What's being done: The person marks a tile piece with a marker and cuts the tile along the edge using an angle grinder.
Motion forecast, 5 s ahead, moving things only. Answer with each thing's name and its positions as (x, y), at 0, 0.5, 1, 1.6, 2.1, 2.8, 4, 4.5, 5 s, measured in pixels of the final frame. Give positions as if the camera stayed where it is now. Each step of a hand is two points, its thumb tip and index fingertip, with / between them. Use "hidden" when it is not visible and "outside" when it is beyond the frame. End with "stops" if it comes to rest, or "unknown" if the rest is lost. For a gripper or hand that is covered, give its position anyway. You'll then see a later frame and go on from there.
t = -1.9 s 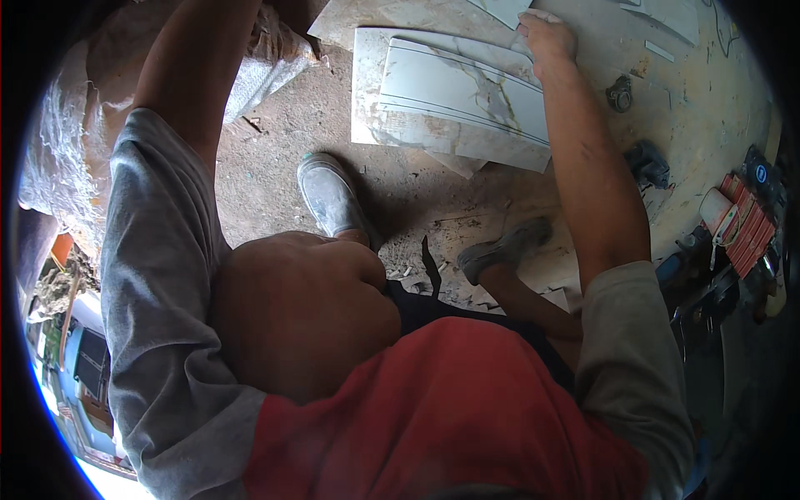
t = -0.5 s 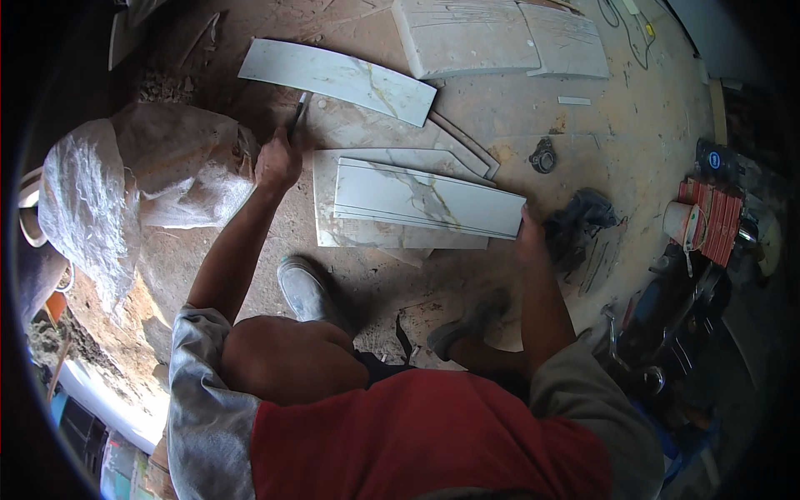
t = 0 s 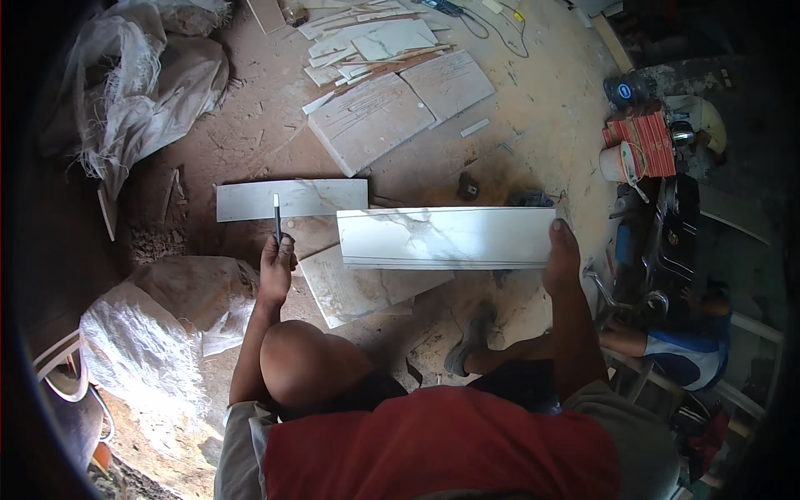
white marble-pattern tile with marker lines: (446, 237) (538, 108) (435, 89) (419, 97) stops
black marker with white cap: (278, 219) (225, 141) (251, 116) hidden hidden (435, 86) (441, 119) (423, 122) (449, 157)
blue angle grinder: (442, 6) (442, 6) (442, 6) (442, 6) (442, 6) (442, 6) (442, 6) (442, 6) outside
left hand: (288, 236)/(291, 245) (235, 172)/(240, 184) (248, 154)/(252, 166) outside (457, 15)/(456, 18) (426, 86)/(440, 97) (445, 119)/(439, 121) (417, 124)/(412, 130) (453, 164)/(456, 166)
right hand: (556, 224)/(543, 221) (647, 131)/(631, 123) (497, 61)/(485, 64) (441, 88)/(433, 99) (484, 101)/(479, 103) (573, 35)/(569, 36) (443, 79)/(431, 80) (444, 28)/(435, 29) (432, 10)/outside

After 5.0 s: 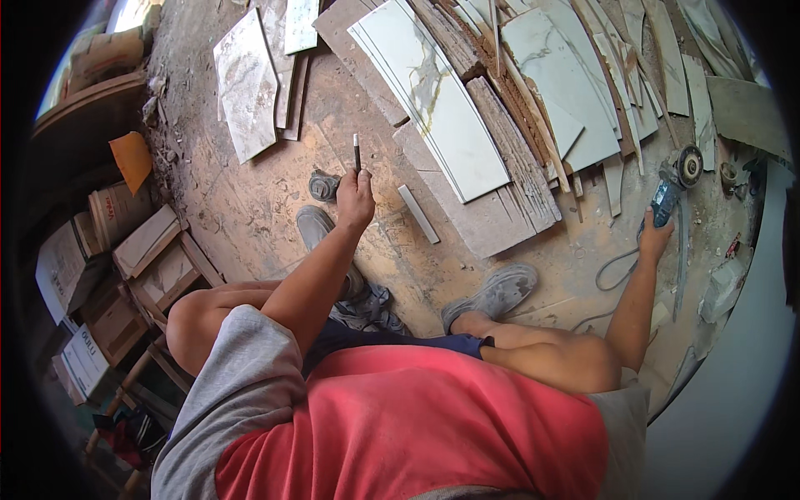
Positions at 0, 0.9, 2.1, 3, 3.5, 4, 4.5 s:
black marker with white cap: (356, 154) (371, 150) (374, 179) stops
blue angle grinder: (671, 187) (670, 211) (583, 177) (588, 85) (552, 78) (477, 49) (392, 33)
left hand: (365, 170)/(368, 178) (379, 169)/(368, 167) (559, 274)/(538, 233) (601, 202)/(557, 156) (576, 201)/(580, 150) (525, 202)/(550, 126) (409, 110)/(401, 81)
right hand: (650, 207)/(668, 219) (658, 223)/(662, 209) (573, 200)/(576, 168) (602, 45)/(591, 76) (551, 71)/(547, 80) (467, 110)/(503, 75) (401, 82)/(438, 47)

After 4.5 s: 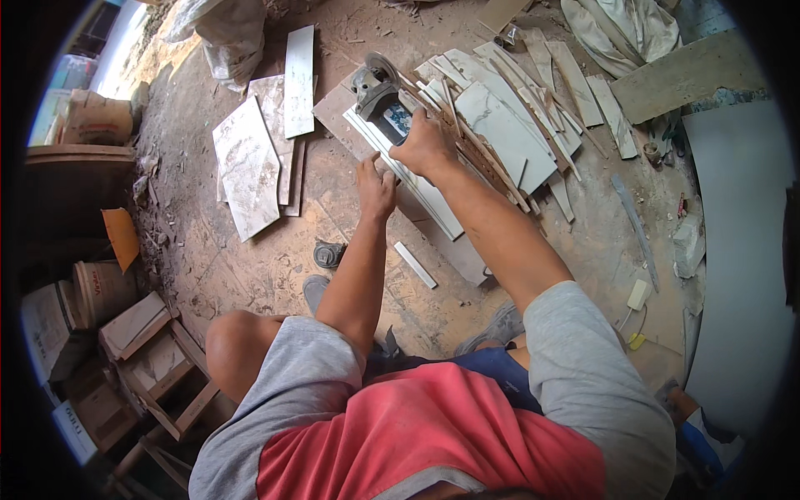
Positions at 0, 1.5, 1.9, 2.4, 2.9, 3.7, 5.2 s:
blue angle grinder: (390, 110) (369, 104) stops
right hand: (397, 148)/(419, 121) (384, 134)/(398, 113) stops

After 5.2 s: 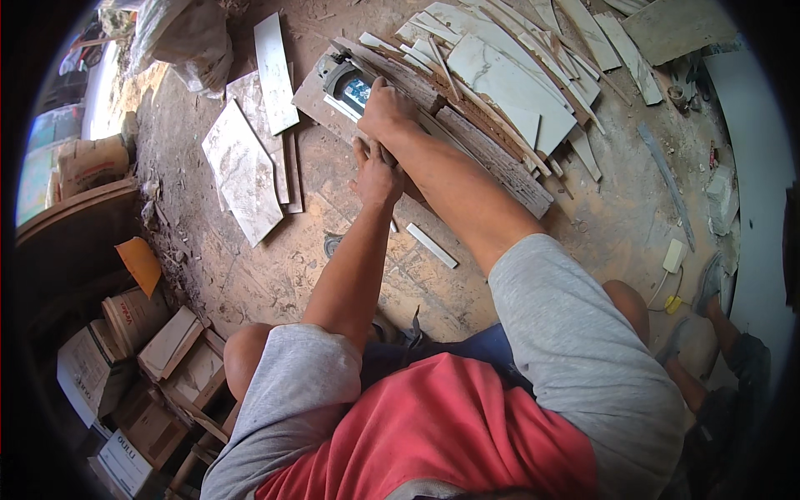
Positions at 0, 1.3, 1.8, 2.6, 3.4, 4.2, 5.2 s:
blue angle grinder: (351, 87) (360, 95) (363, 97) (369, 103) (375, 106) (383, 112) (394, 120)
right hand: (368, 118)/(385, 87) (376, 127)/(391, 97) (378, 132)/(396, 99) (381, 134)/(405, 108) (394, 139)/(411, 114) (404, 147)/(418, 119) (414, 158)/(430, 125)

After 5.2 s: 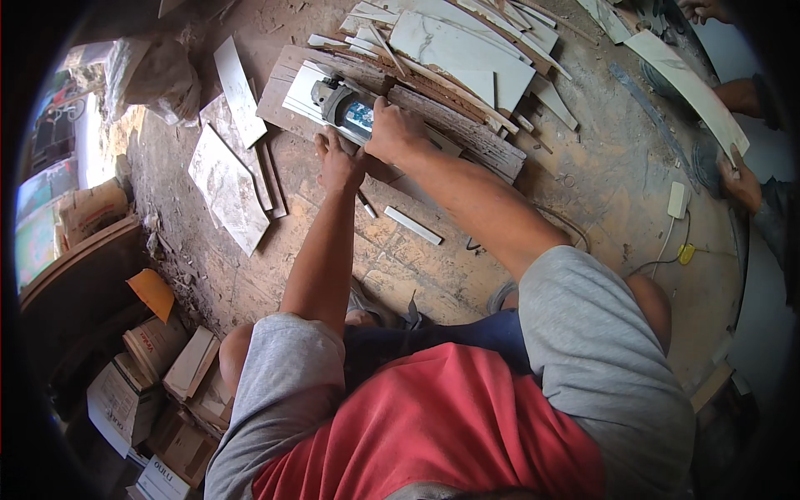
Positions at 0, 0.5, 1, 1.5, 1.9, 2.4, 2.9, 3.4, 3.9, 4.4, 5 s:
blue angle grinder: (349, 110) (354, 113) (357, 115) (362, 118) (367, 121) (375, 126) (383, 128) (390, 131) (394, 135) (399, 138) (408, 142)
right hand: (374, 143)/(385, 107) (382, 144)/(391, 111) (387, 146)/(395, 117) (391, 148)/(401, 120) (400, 151)/(407, 122) (405, 157)/(412, 127) (412, 161)/(419, 133) (418, 163)/(425, 135) (423, 167)/(430, 138) (428, 170)/(435, 142) (436, 175)/(443, 147)

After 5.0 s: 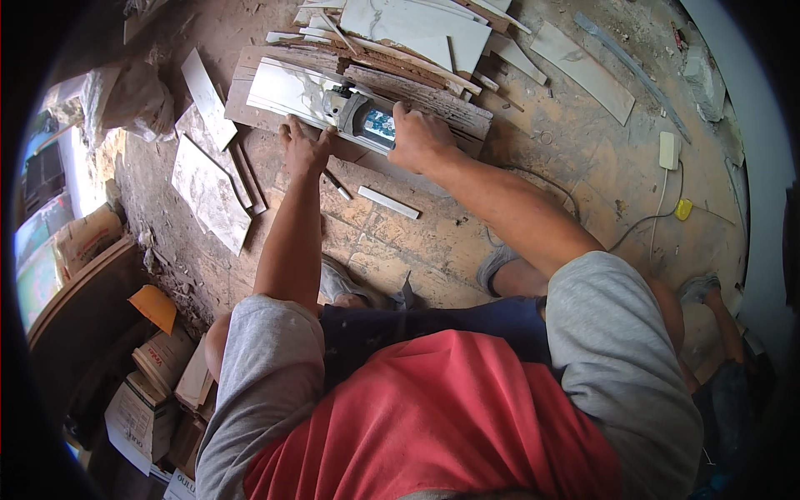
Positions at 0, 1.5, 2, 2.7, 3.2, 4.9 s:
blue angle grinder: (369, 119) (389, 127) (398, 132) (408, 137) (417, 140) (371, 56)
right hand: (401, 147)/(406, 119) (421, 159)/(427, 128) (433, 162)/(433, 128) (440, 169)/(444, 139) (449, 173)/(455, 143) (397, 129)/(425, 74)

